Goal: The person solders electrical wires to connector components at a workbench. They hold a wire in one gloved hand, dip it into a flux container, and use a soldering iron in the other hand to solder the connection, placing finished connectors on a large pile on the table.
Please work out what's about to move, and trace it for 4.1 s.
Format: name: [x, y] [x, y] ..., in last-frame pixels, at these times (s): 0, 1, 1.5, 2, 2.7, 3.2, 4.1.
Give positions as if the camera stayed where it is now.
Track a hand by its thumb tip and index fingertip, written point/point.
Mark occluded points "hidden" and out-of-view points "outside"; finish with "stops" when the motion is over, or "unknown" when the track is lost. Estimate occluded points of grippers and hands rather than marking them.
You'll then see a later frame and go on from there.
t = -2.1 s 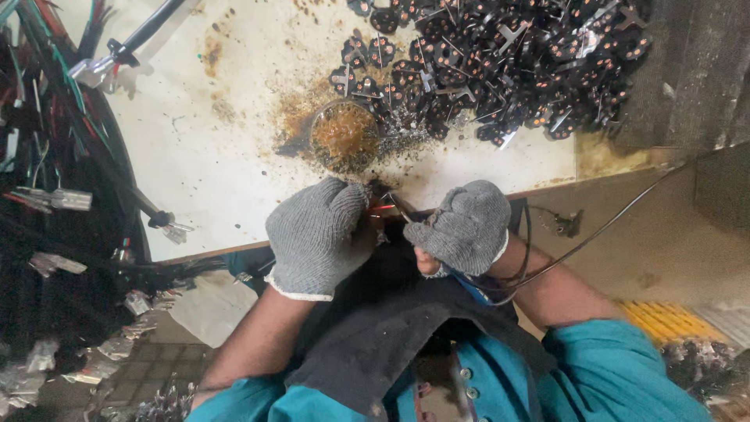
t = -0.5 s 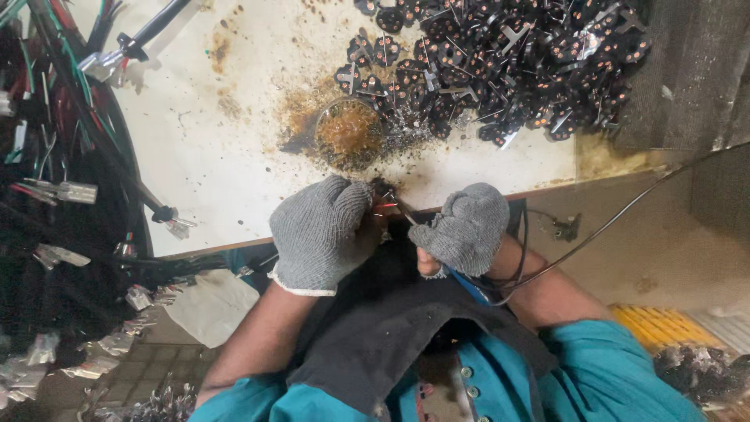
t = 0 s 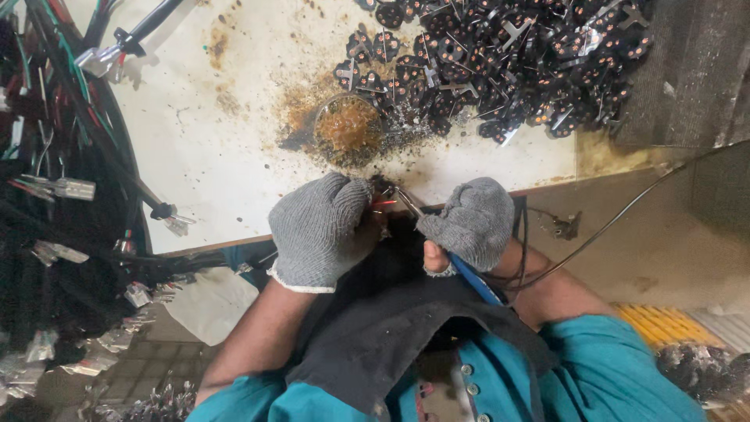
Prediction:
blue-handled soldering iron: [448, 250] [444, 201] [439, 201] [454, 203] [449, 205] [450, 207] [452, 197]
black cable with red and green wires: [266, 258] [265, 257] [267, 253] [268, 257] [268, 257] [274, 254] [223, 261]
small black round connector: [381, 185] [379, 183] [383, 179] [394, 196] [376, 181] [368, 174] [276, 91]
left hand: [374, 214]/[364, 205] [378, 213]/[369, 201] [384, 210]/[370, 193] [379, 221]/[371, 216] [369, 227]/[363, 221] [379, 226]/[372, 225] [313, 142]/[299, 147]
right hand: [432, 246]/[425, 231] [404, 194]/[392, 178] [378, 219]/[398, 205] [392, 216]/[404, 209] [389, 214]/[398, 218] [395, 215]/[400, 213] [401, 187]/[405, 186]

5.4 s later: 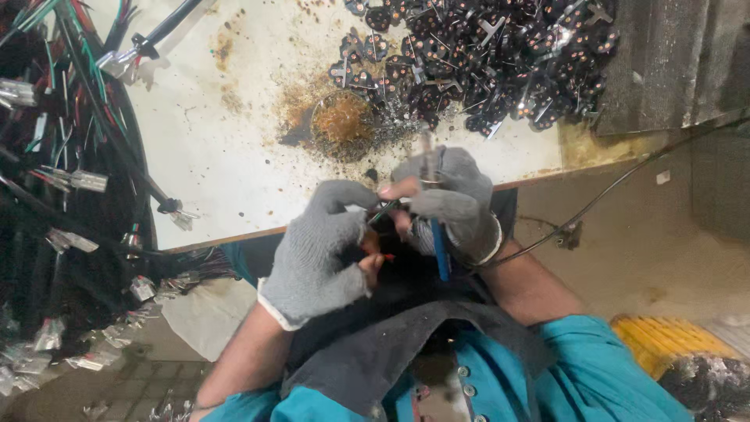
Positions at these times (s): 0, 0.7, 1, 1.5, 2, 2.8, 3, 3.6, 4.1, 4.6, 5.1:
blue-handled soldering iron: [434, 209] [413, 206] [412, 205] [433, 246] [431, 253] [440, 249] [442, 249] [435, 251] [442, 251] stops
black cable with red and green wires: [253, 270] [256, 267] [257, 264] [260, 264] [260, 266] [264, 260] stops
small black round connector: [394, 203] [368, 191] [367, 188] [371, 190] [371, 192] [373, 189] stops
left hand: [370, 271]/[359, 259] [358, 207]/[350, 204] [357, 202]/[352, 200] [362, 200]/[353, 196] stops
right hand: [387, 213]/[386, 194] [383, 203]/[381, 198] [376, 204]/[374, 191] [404, 240]/[404, 227] [414, 258]/[412, 242] [421, 245]/[412, 226] [419, 247]/[413, 228] [409, 235]/[422, 243] [423, 247]/[412, 230] stops

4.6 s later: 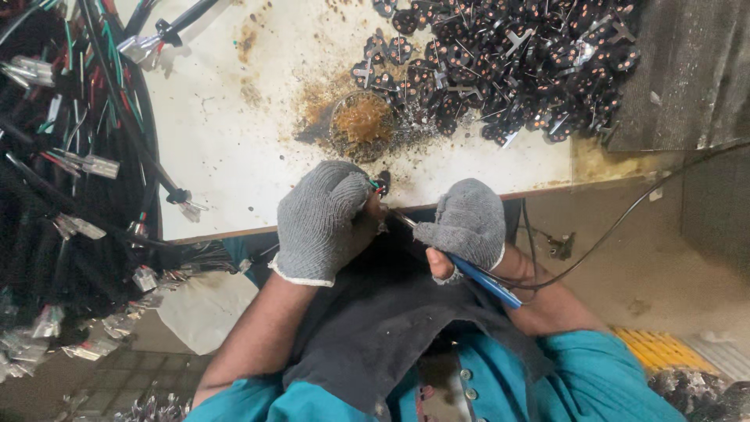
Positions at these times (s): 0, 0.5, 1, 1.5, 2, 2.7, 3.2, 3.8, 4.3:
blue-handled soldering iron: [450, 257] [447, 256] [458, 252] [452, 196] [425, 201] [454, 181] [447, 187] [539, 198] [532, 194]
black cable with red and green wires: [267, 251] [267, 251] [267, 249] [267, 247] [263, 249] outside outside stops
small black round connector: [381, 185] [381, 186] [381, 183] [381, 181] [380, 181] outside outside stops
left hand: [375, 199]/[365, 193] [372, 201]/[365, 193] [373, 194]/[366, 191] [375, 192]/[366, 188] [364, 208]/[360, 195] [398, 111]/[402, 39] outside [380, 252]/[380, 241] [394, 228]/[391, 203]
right hand: [433, 255]/[422, 239] [431, 251]/[420, 237] [425, 245]/[424, 228] [410, 189]/[407, 187] [393, 195]/[389, 186] [404, 197]/[404, 182] [403, 201]/[399, 188] [487, 178]/[500, 173] [471, 176]/[498, 164]

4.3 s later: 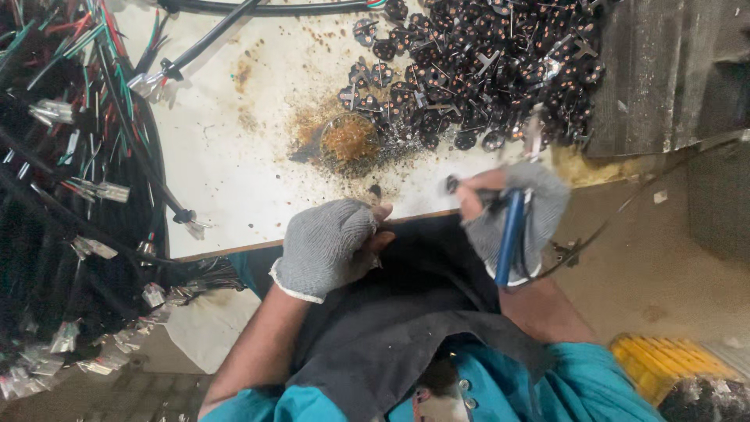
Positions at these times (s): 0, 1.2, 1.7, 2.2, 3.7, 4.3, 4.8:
blue-handled soldering iron: [517, 202] [427, 204] [426, 207] [425, 207] [469, 218] [450, 216] [442, 213]
black cable with red and green wires: hidden hidden hidden [97, 139] [277, 272] stops
small black round connector: [454, 185] hidden [381, 205] [381, 197] stops
left hand: [389, 240]/[384, 216] [370, 233]/[376, 212] [254, 199]/[255, 215] [126, 183]/[105, 164] [376, 245]/[372, 246] [380, 244]/[373, 237] [383, 250]/[363, 241]
right hand: [458, 187]/[483, 175] [406, 188]/[395, 178] [385, 208]/[400, 205] [387, 200]/[398, 198] [406, 221]/[408, 221] [394, 234]/[403, 230] [393, 248]/[403, 235]

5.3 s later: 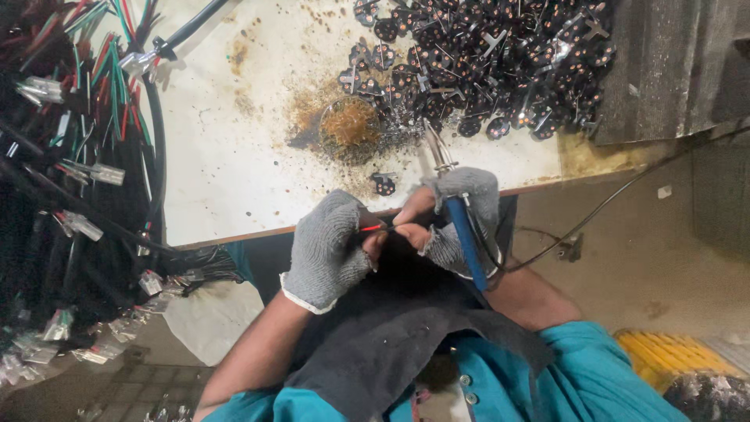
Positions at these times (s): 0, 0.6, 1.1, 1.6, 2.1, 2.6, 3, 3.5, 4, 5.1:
blue-handled soldering iron: [456, 205] [445, 204] [447, 193] [425, 197] [458, 206] [444, 241] [446, 246] [439, 252] stops
black cable with red and green wires: [279, 259] [276, 259] [227, 247] [231, 251] [261, 263] [267, 262] [268, 261] stops
left hand: [380, 239]/[370, 227] [377, 237]/[367, 226] [326, 166]/[309, 167] [327, 156]/[305, 157] [369, 208]/[360, 205] [372, 212]/[360, 204] stops
right hand: [394, 230]/[403, 219] [394, 230]/[403, 220] [401, 186]/[411, 184] [383, 206]/[402, 192] [430, 234]/[411, 194] [412, 250]/[416, 219] [423, 239]/[415, 221] [414, 247]/[427, 250] [417, 245]/[405, 230] [431, 247]/[423, 234]

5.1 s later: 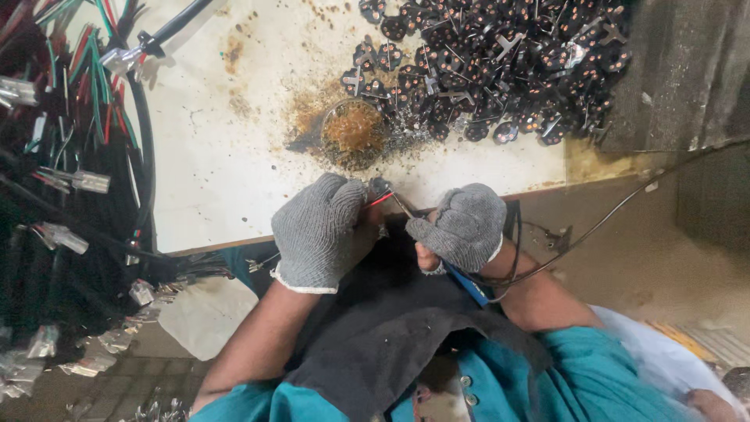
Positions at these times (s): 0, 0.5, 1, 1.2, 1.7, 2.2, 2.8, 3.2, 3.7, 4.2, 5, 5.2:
blue-handled soldering iron: [438, 251] [451, 242] [450, 195] [442, 191] [432, 196] [456, 203] [454, 222] [457, 204] [449, 204] [450, 214] [419, 209] [428, 206]
black cable with red and green wires: [267, 260] [268, 259] [267, 259] [268, 259] [265, 258] [266, 263] [276, 275] [210, 260] [214, 260] [241, 264] [247, 266] [247, 266]
small black round connector: [379, 189] [381, 188] [379, 187] [378, 189] [377, 189] [371, 192] [365, 194] [291, 115] [299, 111] [369, 210] [375, 194] [373, 193]
left hand: [375, 209]/[363, 202] [375, 208]/[363, 202] [375, 205]/[366, 198] [372, 212]/[366, 202] [372, 212]/[366, 199] [381, 234]/[371, 225] [385, 241]/[370, 239] [313, 160]/[298, 164] [321, 155]/[307, 155] [360, 260]/[349, 258] [360, 217]/[353, 211] [358, 218]/[352, 210]
right hand: [428, 245]/[420, 231] [425, 233]/[424, 224] [411, 201]/[407, 188] [399, 198]/[398, 184] [389, 205]/[390, 181] [390, 220]/[400, 218] [395, 238]/[403, 235] [407, 196]/[412, 194] [396, 195]/[403, 193] [390, 229]/[394, 193] [388, 199]/[385, 184] [381, 218]/[389, 185]

